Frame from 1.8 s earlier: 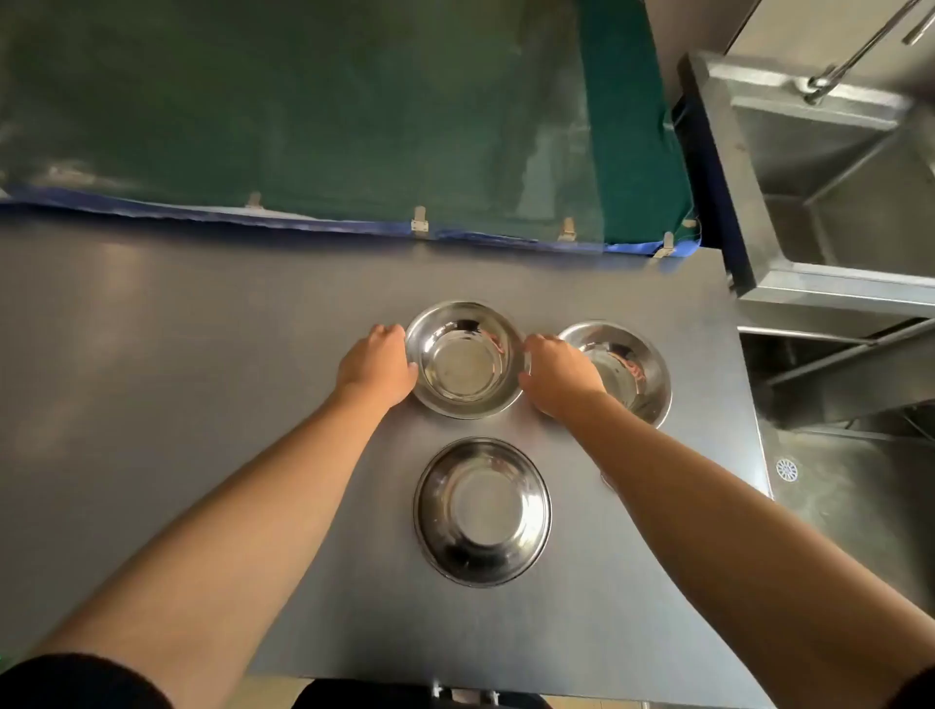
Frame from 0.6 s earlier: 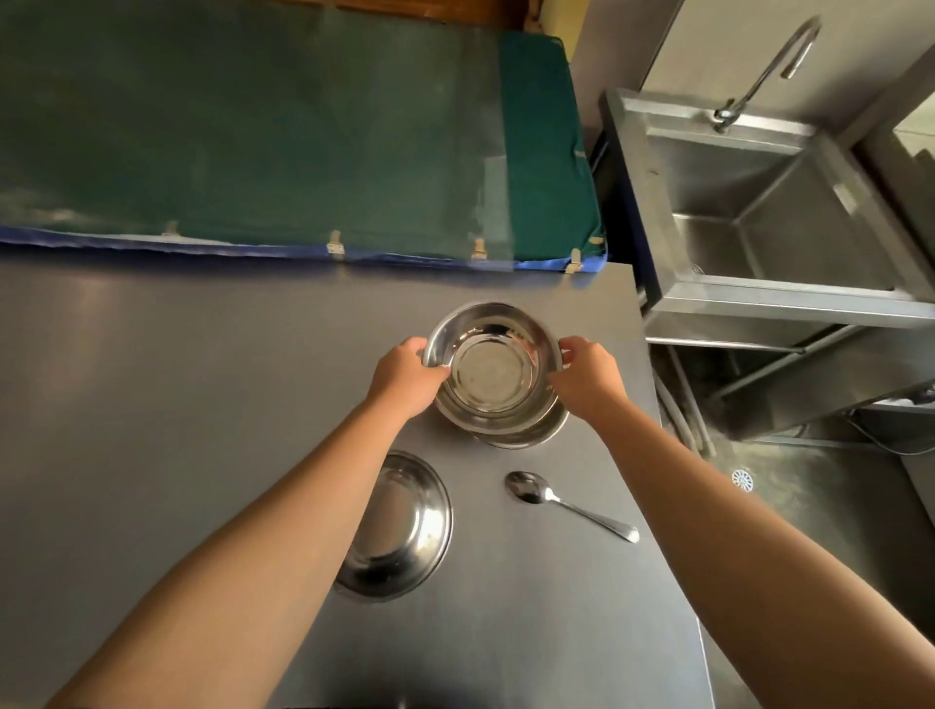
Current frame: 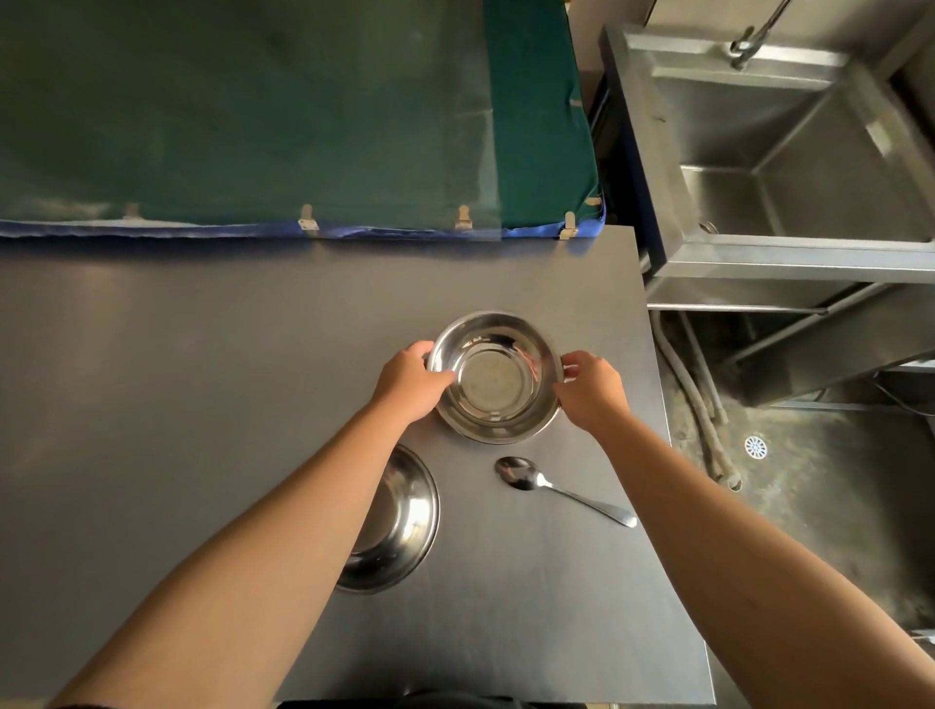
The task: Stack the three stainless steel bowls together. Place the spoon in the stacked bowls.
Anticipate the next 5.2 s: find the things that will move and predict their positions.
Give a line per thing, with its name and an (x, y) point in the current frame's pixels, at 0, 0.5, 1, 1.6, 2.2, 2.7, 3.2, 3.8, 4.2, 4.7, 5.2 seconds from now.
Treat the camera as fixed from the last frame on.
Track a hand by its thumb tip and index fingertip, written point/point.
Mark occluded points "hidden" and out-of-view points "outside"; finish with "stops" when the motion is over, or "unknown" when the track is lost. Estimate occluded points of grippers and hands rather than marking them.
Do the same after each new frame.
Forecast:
stainless steel bowl: (495, 376) (453, 416) (414, 450) (414, 450) (414, 450) (414, 450) (414, 450) hidden hidden hidden hidden
stainless steel bowl: (387, 519) (387, 519) (387, 519) (365, 509) (287, 474) (301, 363) (457, 376) (468, 413) (463, 413) (443, 422) (423, 437)
metal spoon: (557, 490) (557, 490) (557, 490) (557, 490) (557, 490) (557, 490) (557, 490) (557, 490) (557, 490) (542, 492) (507, 453)
left hand: (452, 374)/(443, 354) (416, 407)/(412, 401) (348, 451)/(329, 426) (306, 479)/(301, 484) (204, 433)/(231, 462) (220, 403)/(220, 359) (381, 388)/(383, 368) (399, 419)/(399, 380) (391, 429)/(399, 386) (370, 443)/(375, 398) (348, 461)/(350, 416)
right hand: (563, 388)/(560, 365) (528, 416)/(525, 400) (492, 485)/(517, 480) (402, 519)/(411, 525) (327, 465)/(312, 468) (341, 402)/(350, 384) (515, 423)/(520, 394) (520, 441)/(525, 425) (539, 449)/(543, 432) (575, 499)/(563, 495) (538, 462)/(539, 456)

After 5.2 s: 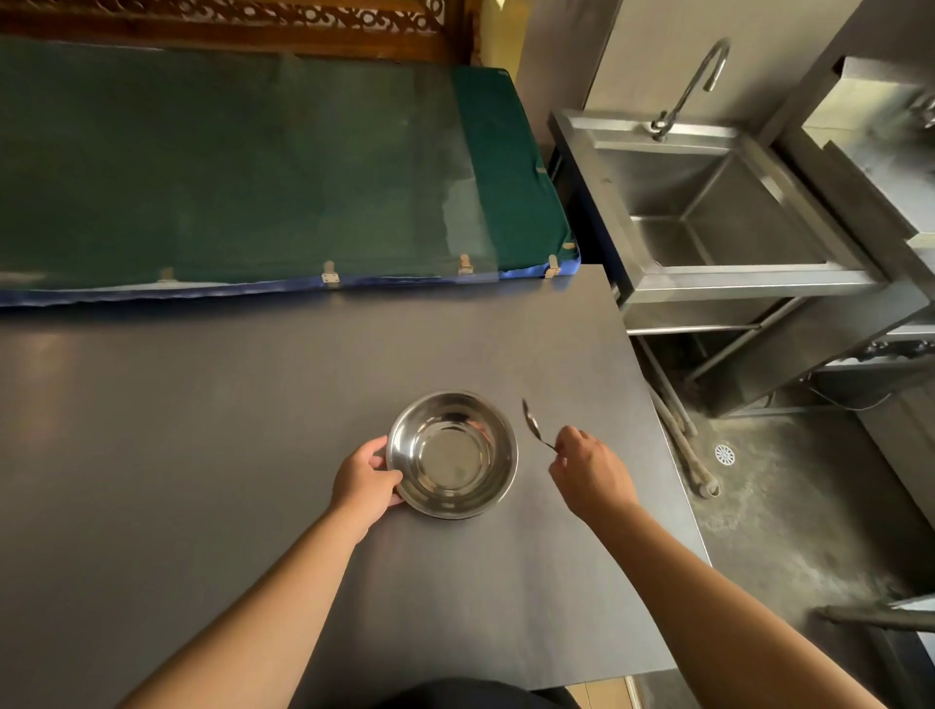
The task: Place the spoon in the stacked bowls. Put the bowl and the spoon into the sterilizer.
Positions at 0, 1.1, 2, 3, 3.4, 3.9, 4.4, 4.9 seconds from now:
stainless steel bowl: (451, 455) (426, 467) (447, 467) outside hidden hidden hidden hidden
metal spoon: (546, 443) (414, 481) (447, 492) hidden hidden hidden hidden hidden
left hand: (395, 478)/(389, 439) (366, 474)/(356, 440) (385, 455)/(390, 419) outside unknown
right hand: (564, 457)/(563, 452) (458, 461)/(457, 449) (511, 487)/(510, 473) outside unknown

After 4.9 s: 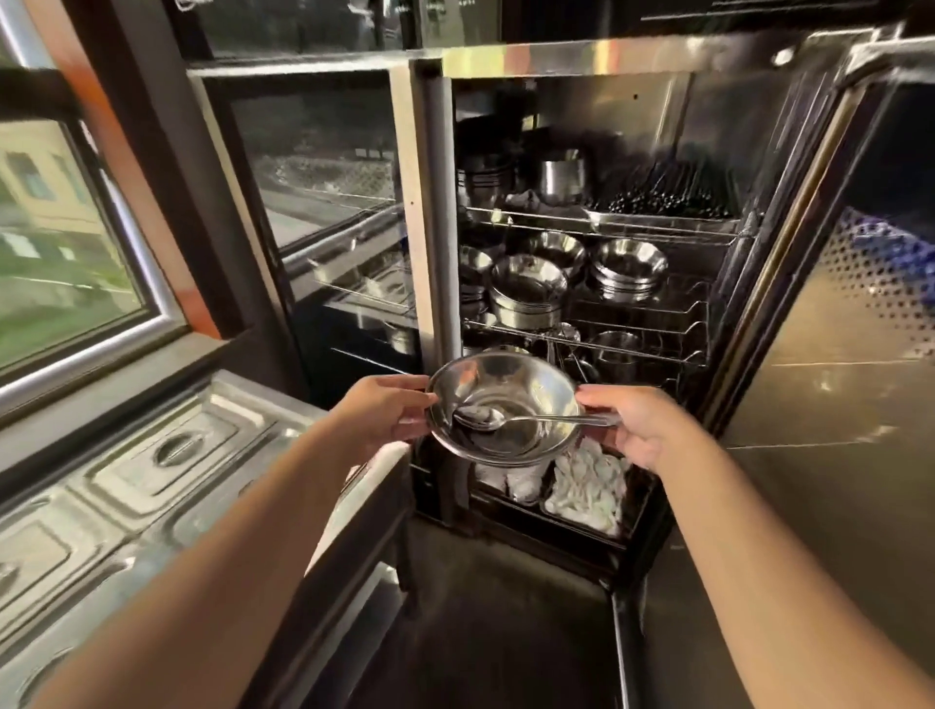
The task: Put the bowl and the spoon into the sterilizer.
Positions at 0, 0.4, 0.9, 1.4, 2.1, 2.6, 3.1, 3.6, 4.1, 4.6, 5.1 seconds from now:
stainless steel bowl: (505, 406) (585, 347) (636, 301) (638, 317) (651, 324) stops
metal spoon: (529, 418) (601, 354) (648, 308) (649, 323) (657, 332) (651, 326) (642, 326) (637, 309) (602, 387) (587, 381) hidden
left hand: (434, 408)/(440, 394) (527, 334)/(530, 325) (601, 274)/(602, 278) (609, 279)/(613, 288) (618, 288)/(612, 302) (572, 358)/(575, 333) (549, 359)/(566, 335) (560, 375)/(563, 337) stops
right hand: (574, 407)/(571, 400) (647, 350)/(645, 342) (682, 298)/(683, 305) (677, 314)/(692, 325) (680, 314)/(702, 326) (672, 329)/(675, 326) (651, 326)/(663, 337) (645, 320)/(644, 326) (615, 396)/(610, 398) (606, 396)/(598, 397) (594, 395)/(588, 393)

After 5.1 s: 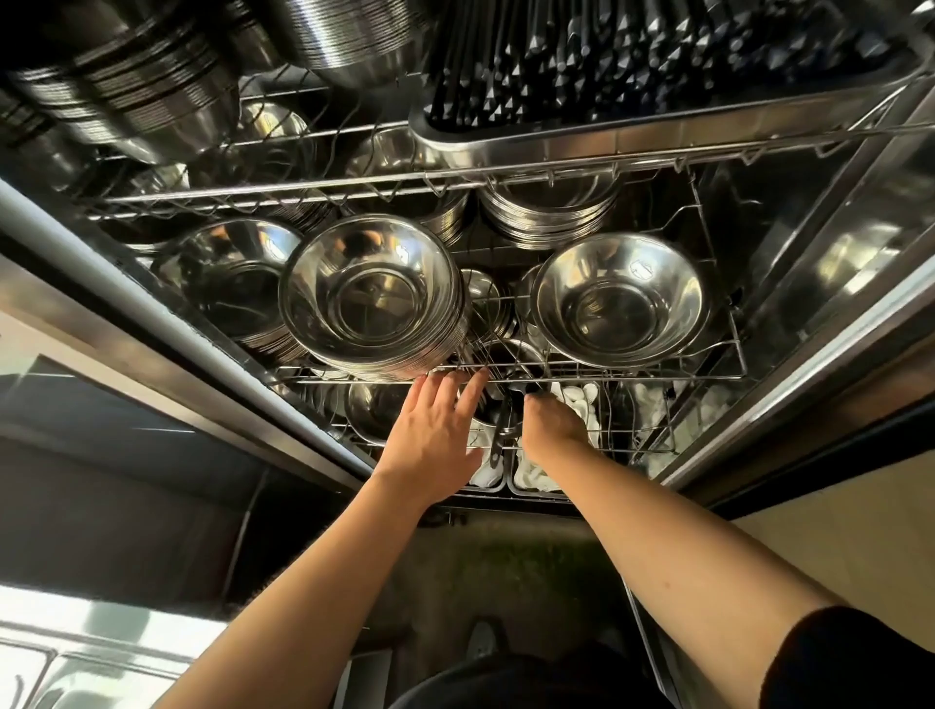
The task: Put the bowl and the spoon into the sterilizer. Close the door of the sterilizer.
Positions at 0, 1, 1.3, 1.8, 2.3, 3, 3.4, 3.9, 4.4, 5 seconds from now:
stainless steel bowl: (618, 300) (612, 300) (605, 298) (555, 312) (554, 315) (549, 312) (547, 307) (556, 310) stops
sterilizer glass door with steel handle: (855, 526) (855, 526) (855, 526) (855, 526) (855, 526) (855, 526) (855, 526) (855, 526) (855, 526) outside
left hand: (488, 446)/(479, 363) (598, 366)/(546, 299) (577, 358)/(570, 336) (530, 369)/(525, 350) (550, 387)/(511, 329) (521, 380)/(510, 343) (506, 399)/(505, 352) (535, 510)/(540, 466) unknown
right hand: (546, 421)/(536, 410) (629, 362)/(690, 292) (609, 363)/(667, 304) (565, 374)/(609, 313) (572, 390)/(611, 265) (554, 392)/(595, 302) (542, 383)/(575, 310) (636, 521)/(663, 528) unknown

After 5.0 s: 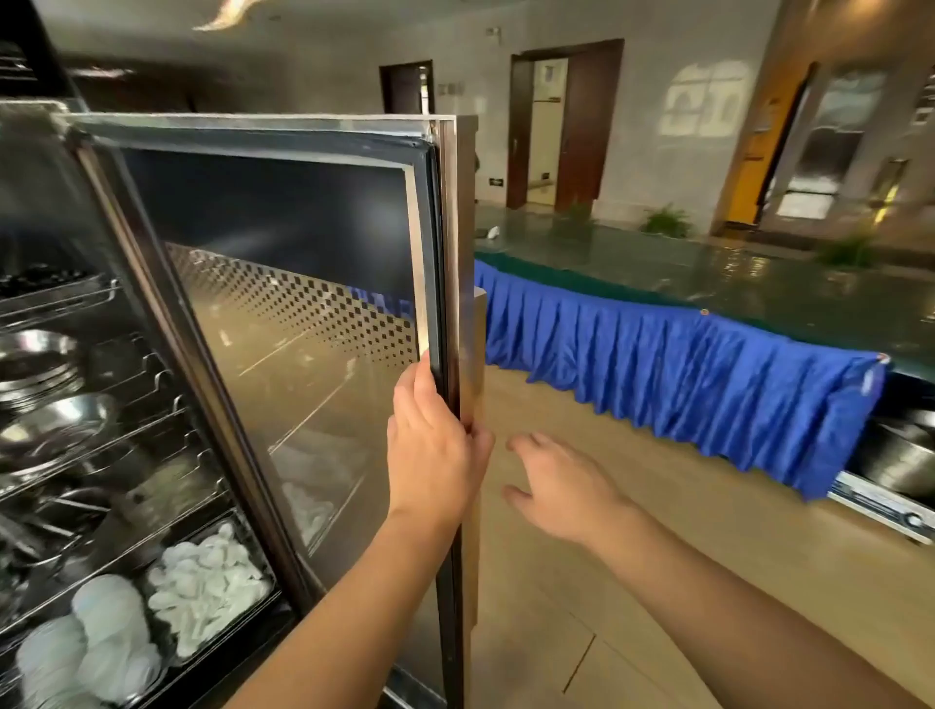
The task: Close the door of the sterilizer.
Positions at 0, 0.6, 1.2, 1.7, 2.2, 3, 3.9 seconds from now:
sterilizer glass door with steel handle: (314, 387) (163, 510) outside outside outside outside outside
left hand: (472, 432)/(426, 364) (209, 628)/(35, 572) outside outside outside outside outside
right hand: (502, 486)/(509, 447) (246, 619)/(266, 588) outside outside outside outside outside

